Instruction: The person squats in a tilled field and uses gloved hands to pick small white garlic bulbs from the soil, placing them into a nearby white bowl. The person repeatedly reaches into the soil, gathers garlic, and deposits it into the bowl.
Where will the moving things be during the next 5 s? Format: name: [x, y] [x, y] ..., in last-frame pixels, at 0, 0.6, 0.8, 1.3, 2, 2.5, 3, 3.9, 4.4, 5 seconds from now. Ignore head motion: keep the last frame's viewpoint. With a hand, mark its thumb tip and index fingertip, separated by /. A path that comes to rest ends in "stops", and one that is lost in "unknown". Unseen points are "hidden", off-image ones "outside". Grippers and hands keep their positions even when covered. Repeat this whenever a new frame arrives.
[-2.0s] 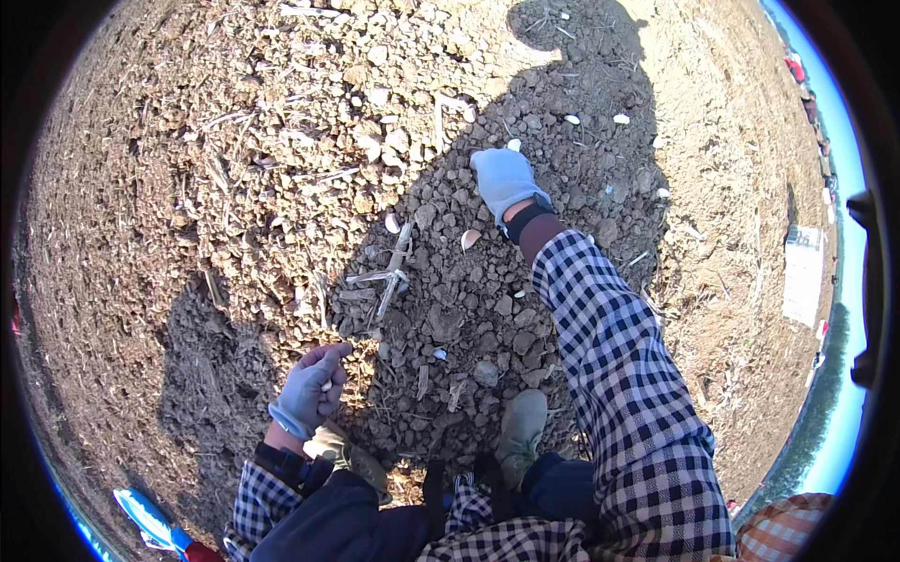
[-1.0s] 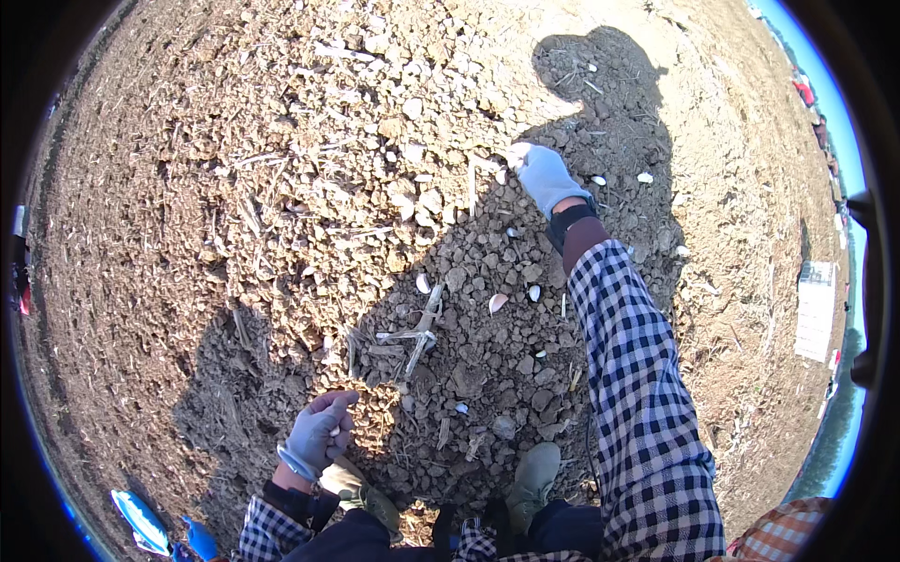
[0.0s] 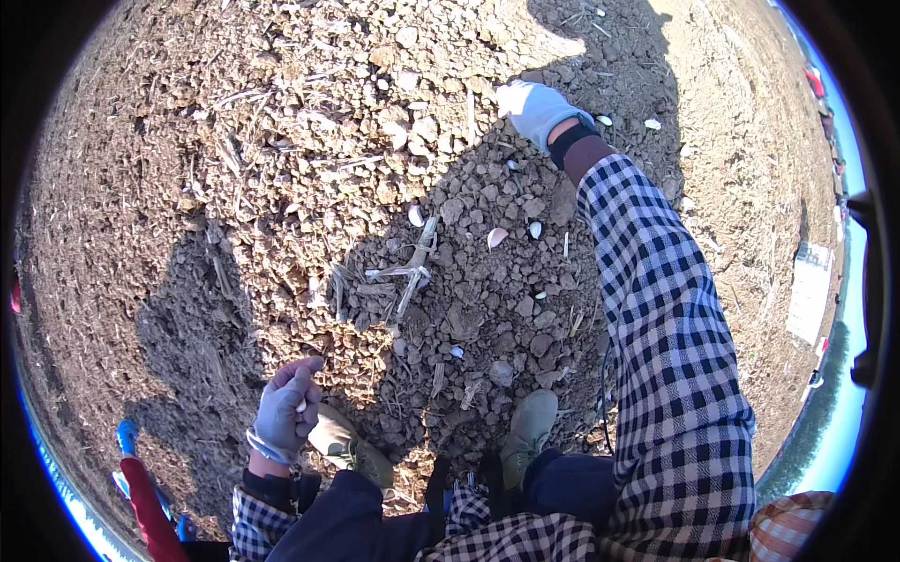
pale pink garlic clove: [301, 405] [310, 412] [313, 412] [316, 411] [324, 414] [248, 413] outside [492, 319] [471, 289] [456, 290]
left hand: [300, 368]/[315, 363] [310, 375]/[325, 369] [314, 376]/[329, 368] [316, 375]/[333, 369] [325, 378]/[342, 369] [248, 375]/[264, 364] [345, 499]/[330, 423] [511, 282]/[517, 287] [486, 253]/[491, 255] [470, 254]/[473, 259]
right hand: [508, 106]/[496, 98] [540, 228]/[540, 224] [537, 227]/[539, 223] [531, 225]/[546, 223] [500, 237]/[497, 222] [698, 234]/[686, 236] [667, 252]/[661, 252] [602, 200]/[599, 195] [610, 132]/[607, 135] [585, 121]/[584, 126]

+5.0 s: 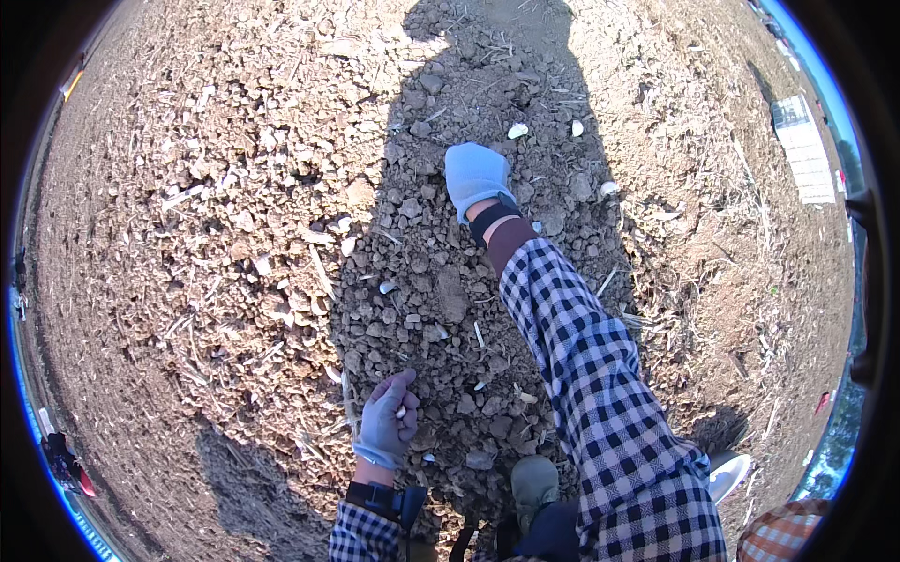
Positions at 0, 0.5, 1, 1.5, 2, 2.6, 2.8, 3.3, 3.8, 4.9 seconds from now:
white garlic clove: [517, 131] [512, 132] [515, 120] [518, 108] stops
white garlic clove: [577, 128] [577, 128] [577, 128] [573, 108] hidden hidden hidden [572, 155] stops
cream garlic clove: [609, 188] [609, 188] [609, 188] [609, 188] [609, 188] [609, 188] [609, 188] [609, 188] [587, 199] [590, 208]
pale pink garlic clove: [401, 412] [406, 416] [406, 420] [407, 419] [407, 418] [406, 420] [405, 418] [403, 412] [402, 413] [522, 436]
left hand: [397, 377]/[409, 374] [397, 379]/[410, 374] [396, 383]/[408, 379] [399, 381]/[408, 378] [396, 379]/[408, 376] [395, 380]/[406, 379] [394, 379]/[405, 375] [393, 373]/[403, 368] [390, 374]/[400, 368] [511, 400]/[518, 373]
right hand: [457, 169]/[461, 173] [508, 133]/[515, 125] [521, 108]/[519, 104] [571, 107]/[572, 98] [573, 149]/[568, 141] [571, 154]/[566, 147] [560, 141]/[561, 137] [611, 171]/[603, 158] [594, 210]/[592, 205] [526, 360]/[503, 372]

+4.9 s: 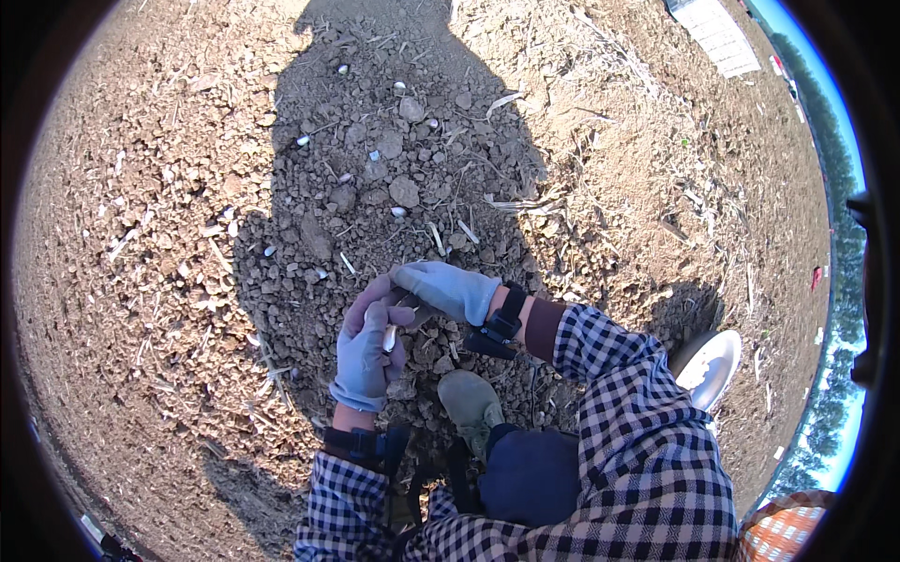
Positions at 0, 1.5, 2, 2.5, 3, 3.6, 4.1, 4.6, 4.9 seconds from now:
pale pink garlic clove: [390, 339] [485, 149] [489, 151] [492, 152] hidden hidden hidden hidden hidden
curved dry husk strip: [503, 103] [503, 103] [503, 103] [503, 103] [480, 110] [447, 146] hidden hidden hidden
left hand: [375, 308]/[384, 285] [347, 327]/[349, 315] [342, 324]/[345, 314] [359, 324]/[376, 315] [347, 324]/[364, 317] [297, 322]/[305, 316] [306, 325]/[313, 320] [299, 322]/[306, 317] [293, 317]/[302, 309]
right hand: [392, 272]/[381, 292] [486, 155]/[492, 158] [496, 139]/[497, 140] [519, 144]/[520, 141] [501, 148]/[496, 126] [469, 109]/[474, 91] [422, 60]/[435, 43] [485, 86]/[483, 72] [570, 182]/[559, 162]

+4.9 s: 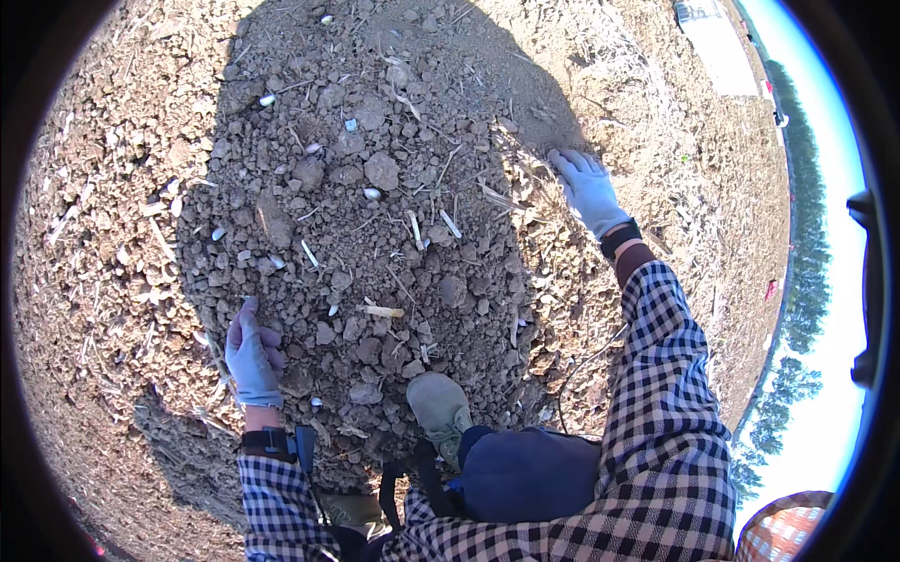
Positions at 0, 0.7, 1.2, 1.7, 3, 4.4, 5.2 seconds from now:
left hand: [245, 312]/[254, 299] [269, 383]/[282, 369] [281, 379]/[294, 369] unknown
right hand: [560, 178]/[552, 155] [424, 191]/[433, 160] [375, 185]/[343, 159] [279, 172]/[273, 150] [490, 333]/[483, 305] [577, 330]/[586, 307] [617, 375]/[596, 368]

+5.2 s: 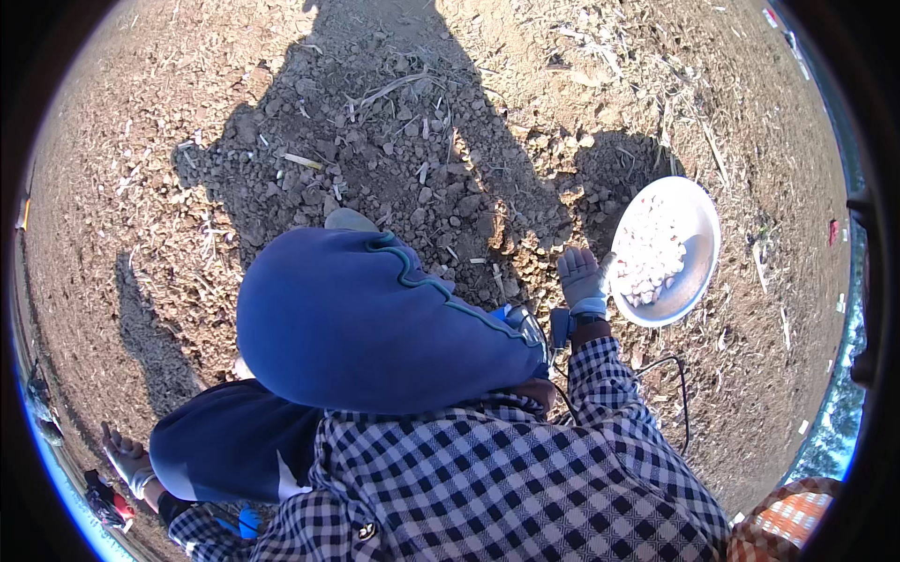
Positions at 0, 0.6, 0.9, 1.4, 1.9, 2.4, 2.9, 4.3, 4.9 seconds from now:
metal bowl of garlic cloves: [664, 251] [648, 220] [530, 103] [387, 49] [380, 44] stops
left hand: [102, 430]/[104, 421] [123, 489]/[123, 479] [124, 502]/[124, 492] [139, 450]/[143, 441] [102, 296]/[116, 294] [144, 231]/[159, 232] [147, 242]/[161, 237] [175, 301]/[185, 295] [138, 334]/[143, 322]
right hand: [610, 252]/[585, 249] [606, 260]/[603, 253] [541, 174]/[538, 167] [417, 102]/[415, 104] [309, 160]/[299, 136] [312, 155]/[306, 147] [247, 190]/[240, 185] [309, 232]/[303, 214] [304, 262]/[297, 250]

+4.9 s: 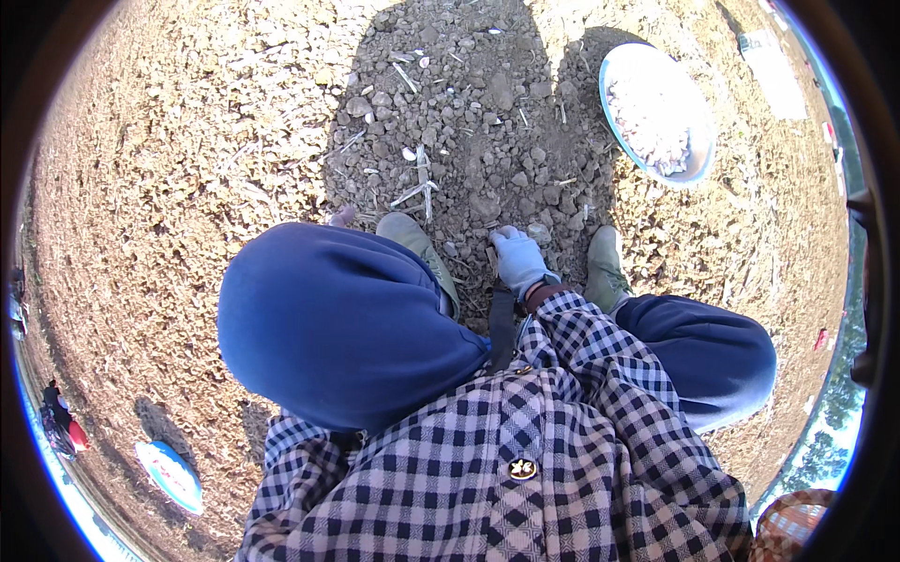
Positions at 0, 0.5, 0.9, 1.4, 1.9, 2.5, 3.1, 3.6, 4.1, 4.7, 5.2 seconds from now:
left hand: [420, 313]/[426, 292] [476, 310]/[481, 285] [396, 255]/[411, 255] [416, 256]/[424, 270] [424, 255]/[430, 269] [412, 233]/[425, 243] [406, 242]/[418, 252] [407, 248]/[421, 256] [410, 249]/[425, 260] [361, 207]/[396, 212] [331, 189]/[355, 194]
right hand: [503, 254]/[494, 238] [463, 167]/[458, 164] [424, 154]/[415, 151] [428, 173]/[422, 166] [432, 174]/[431, 170] [424, 158]/[418, 156] [418, 132]/[406, 118] [417, 148]/[399, 138] [396, 125]/[374, 112] [377, 151]/[373, 156] [364, 205]/[363, 217]

